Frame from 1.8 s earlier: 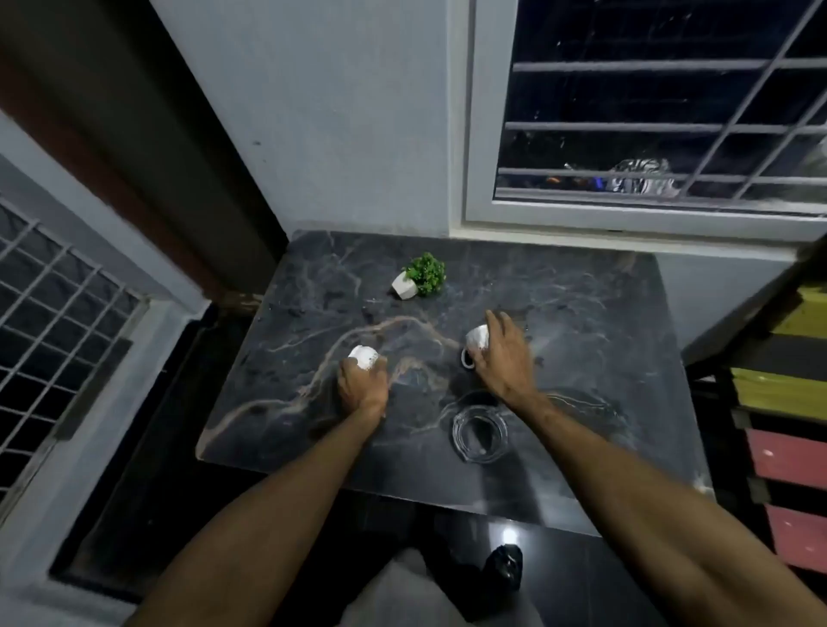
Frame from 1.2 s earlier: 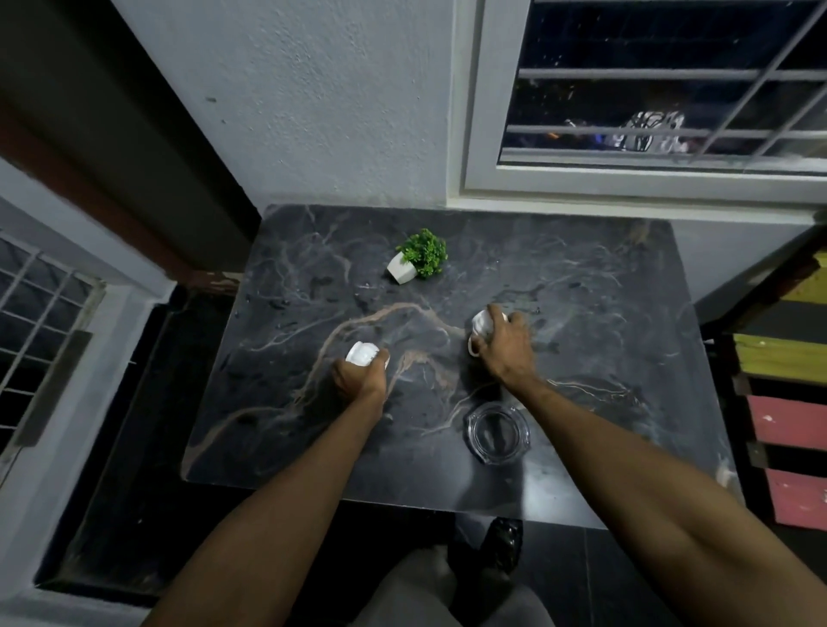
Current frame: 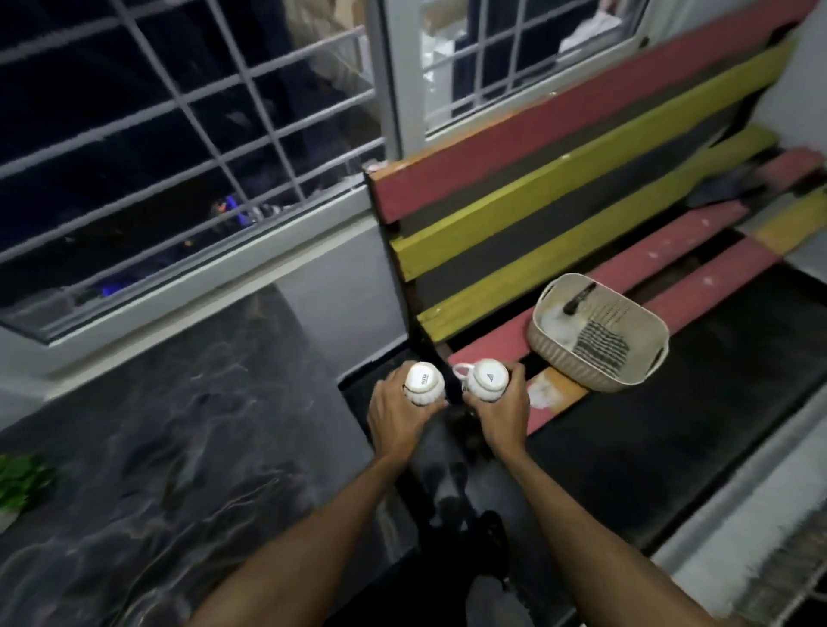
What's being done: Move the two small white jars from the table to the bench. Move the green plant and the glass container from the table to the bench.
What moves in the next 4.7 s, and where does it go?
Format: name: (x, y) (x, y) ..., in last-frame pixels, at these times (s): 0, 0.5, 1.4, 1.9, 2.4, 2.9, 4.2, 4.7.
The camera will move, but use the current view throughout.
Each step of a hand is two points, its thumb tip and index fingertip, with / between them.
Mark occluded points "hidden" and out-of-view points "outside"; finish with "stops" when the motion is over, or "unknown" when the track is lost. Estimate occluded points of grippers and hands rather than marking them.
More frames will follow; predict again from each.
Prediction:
small white cup: (424, 384) (490, 356) stops
small white cup: (488, 379) (541, 393) (518, 402) stops
small green plant in white pot: (21, 486) (21, 486) (21, 486) (21, 486) (21, 486) (21, 486) (31, 484) (176, 497)
round clear glass container: outside outside outside outside outside outside (145, 620) (232, 563)
left hand: (451, 402)/(423, 368) (502, 365)/(487, 347) (500, 366)/(486, 348) (482, 363)/(468, 333) (284, 403)/(262, 382) outside (18, 514)/(11, 473) (180, 534)/(169, 482)
right hand: (463, 393)/(493, 372) (525, 398)/(545, 383) (504, 409)/(524, 393) (498, 384)/(519, 370) (305, 410)/(315, 382) (27, 603)/(38, 559) outside/(156, 577) (198, 588)/(255, 517)

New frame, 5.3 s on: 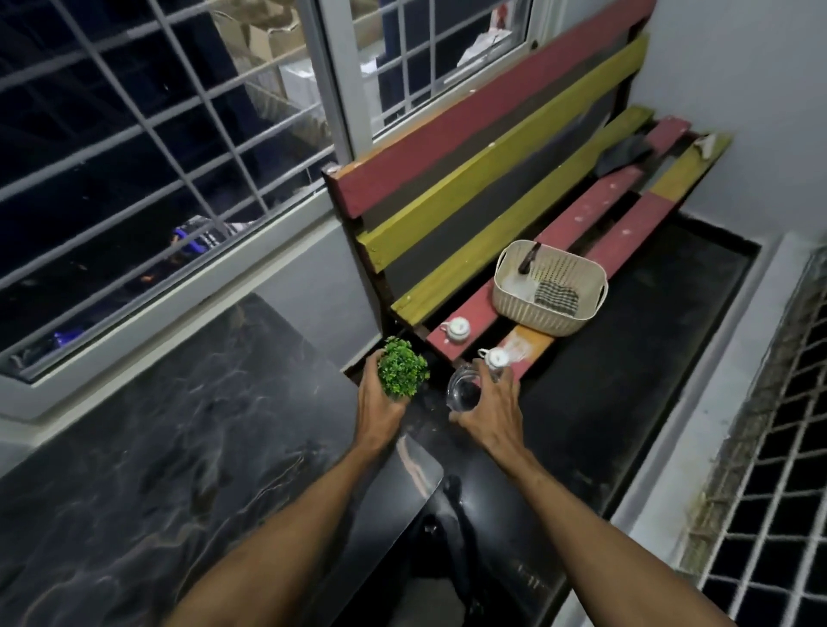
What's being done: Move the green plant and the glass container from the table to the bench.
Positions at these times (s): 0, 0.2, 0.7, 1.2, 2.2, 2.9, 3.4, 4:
small green plant in white pot: (402, 370) (415, 339) (417, 277) (421, 287) (415, 295) stops
round clear glass container: (468, 389) (479, 365) (473, 297) (464, 304) (466, 313) (464, 301) stops
left hand: (423, 385)/(393, 351) (433, 350)/(406, 321) (433, 283)/(410, 264) (433, 290)/(412, 273) (429, 301)/(402, 288) (433, 313)/(393, 287) (477, 286)/(445, 255) (537, 280)/(519, 258)
right hand: (447, 416)/(475, 361) (461, 383)/(485, 335) (455, 302)/(475, 275) (457, 306)/(466, 283) (455, 314)/(468, 287) (457, 291)/(464, 276) (480, 279)/(486, 262) (567, 281)/(577, 265)

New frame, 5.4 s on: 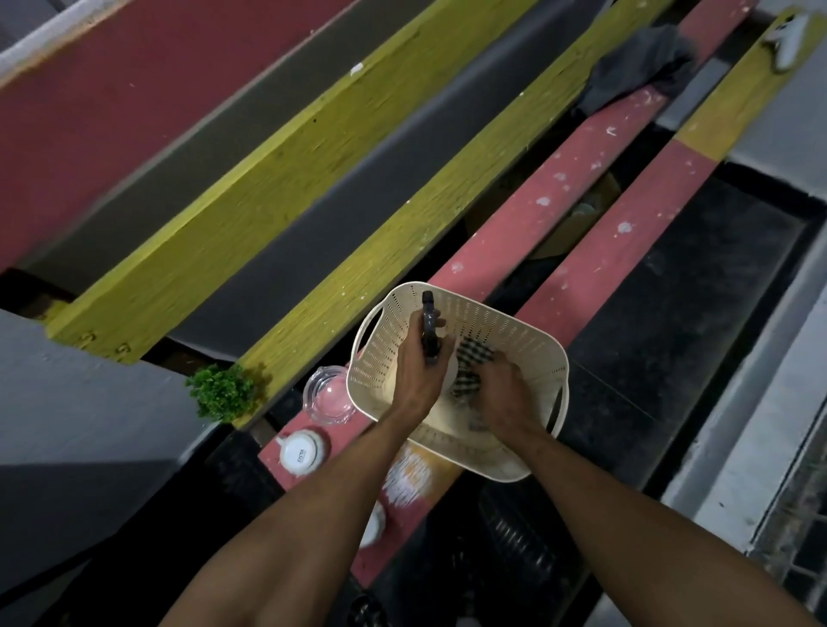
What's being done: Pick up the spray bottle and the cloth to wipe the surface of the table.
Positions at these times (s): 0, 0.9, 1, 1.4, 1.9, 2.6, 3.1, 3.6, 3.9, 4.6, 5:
white spray bottle with black nozzle: (430, 356) outside outside outside outside outside outside outside outside outside outside
checkered cloth: (472, 368) outside outside outside outside outside outside outside outside outside outside
left hand: (453, 334)/(441, 314) outside unknown
right hand: (470, 400)/(472, 375) outside outside outside outside outside outside outside outside outside outside

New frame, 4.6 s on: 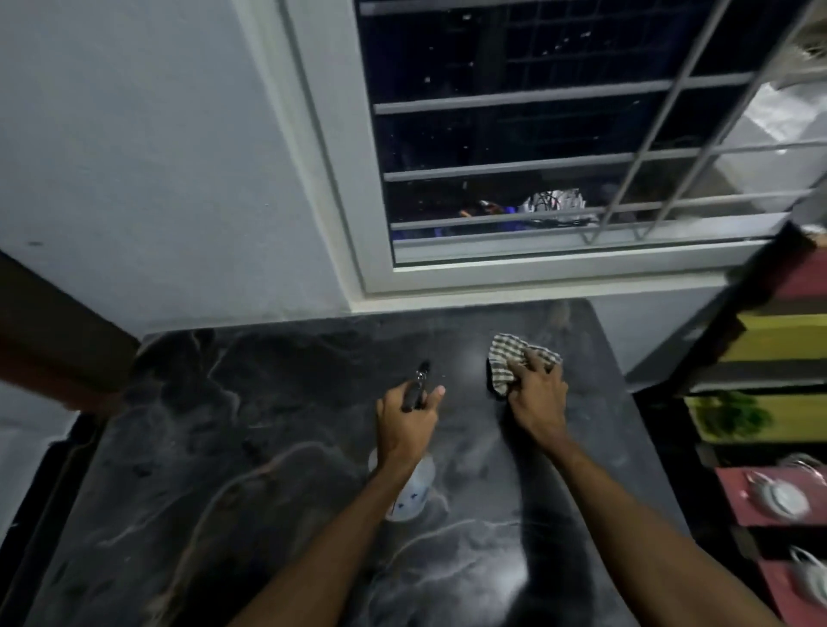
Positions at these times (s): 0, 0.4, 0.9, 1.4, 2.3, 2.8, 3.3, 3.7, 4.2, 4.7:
white spray bottle with black nozzle: (406, 458) (481, 434) (435, 401) (268, 419) (83, 471) (213, 479) (473, 467) (530, 452) (468, 451) (301, 555)
checkered cloth: (519, 361) (588, 342) (472, 326) (348, 333) (121, 375) (310, 377) (560, 364) (599, 339) (515, 326) (369, 414)
left hand: (442, 388)/(426, 416) (522, 375)/(502, 398) (463, 342)/(454, 360) (300, 352)/(289, 376) (105, 395)/(105, 410) (248, 405)/(234, 430) (506, 398)/(493, 422) (566, 392)/(550, 416) (493, 383)/(485, 404) (325, 462)/(313, 495)
right hand: (514, 395)/(506, 368) (579, 369)/(578, 347) (468, 357)/(460, 329) (340, 363)/(338, 329) (106, 411)/(110, 390) (307, 419)/(309, 390) (566, 392)/(553, 372) (589, 365)/(584, 331) (505, 353)/(491, 326) (373, 447)/(350, 422)

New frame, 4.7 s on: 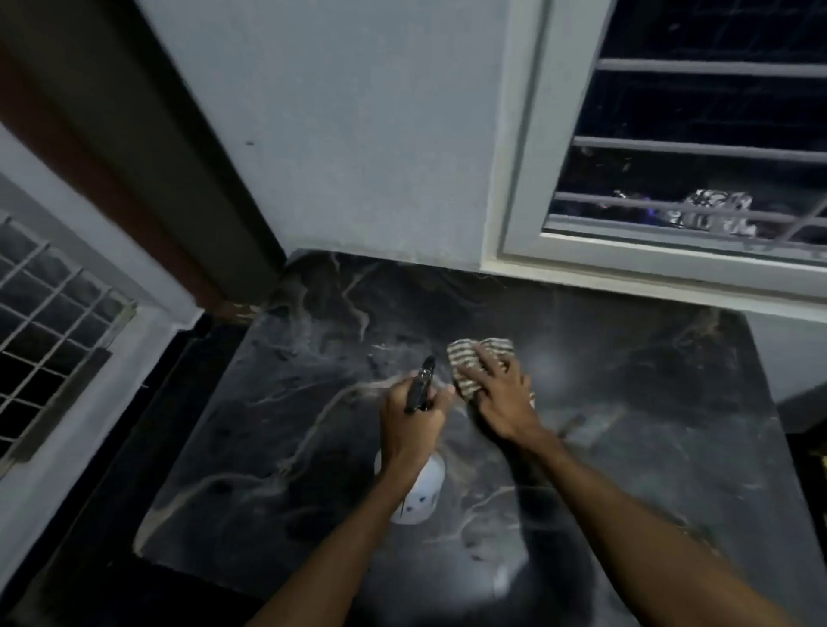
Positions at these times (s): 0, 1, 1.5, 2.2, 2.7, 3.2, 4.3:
white spray bottle with black nozzle: (412, 459) (178, 455) (173, 482) outside outside outside outside
checkered cloth: (481, 363) (269, 321) (287, 346) (400, 423) (268, 425) (157, 488) (272, 499)
left hand: (445, 388)/(432, 412) (206, 380)/(204, 403) (204, 401)/(200, 422) (313, 529)/(301, 577) (180, 561)/(185, 599) (118, 553)/(110, 588) (217, 525)/(212, 558)
right hand: (479, 394)/(460, 366) (259, 349)/(248, 322) (279, 378)/(268, 350) (387, 463)/(373, 428) (258, 466)/(242, 434) (173, 514)/(137, 496) (286, 542)/(253, 504)

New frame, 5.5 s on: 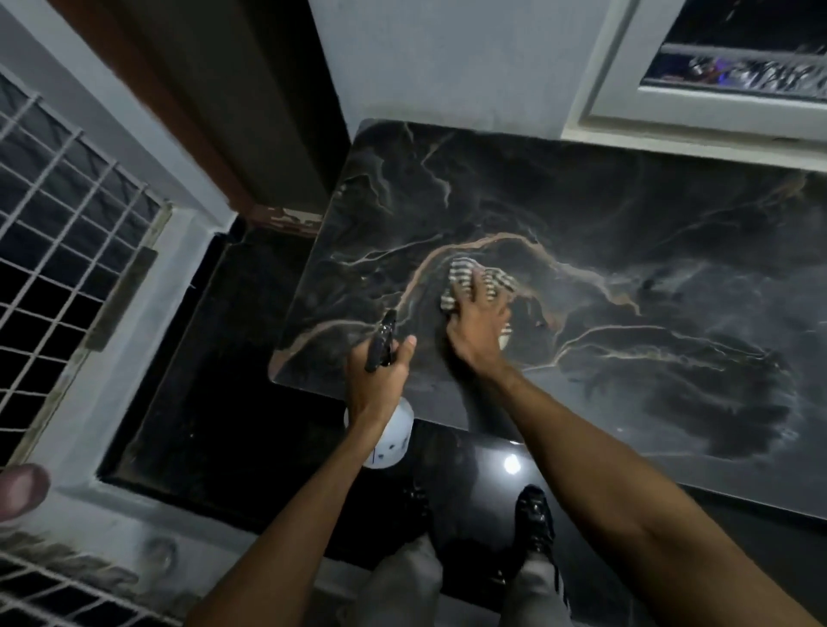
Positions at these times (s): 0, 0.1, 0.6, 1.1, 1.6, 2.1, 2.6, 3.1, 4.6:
white spray bottle with black nozzle: (381, 406) (346, 416) (346, 450) (495, 508) (659, 551) (717, 553) (673, 571) (538, 466) (811, 411)
checkered cloth: (476, 290) (386, 331) (480, 372) (685, 419) (802, 444) (805, 459) outside (594, 363) outside
left hand: (412, 338)/(399, 366) (376, 347)/(372, 364) (384, 386)/(374, 411) (544, 452)/(529, 475) (697, 486)/(694, 518) (763, 492)/(750, 516) (706, 496)/(704, 523) (568, 390)/(555, 420) outside
right hand: (455, 324)/(451, 286) (373, 370)/(362, 340) (462, 417)/(458, 366) (660, 457)/(659, 408) (770, 479)/(774, 425) (801, 499)/(786, 444) (793, 491)/(795, 441) (595, 401)/(568, 356) outside/(799, 343)

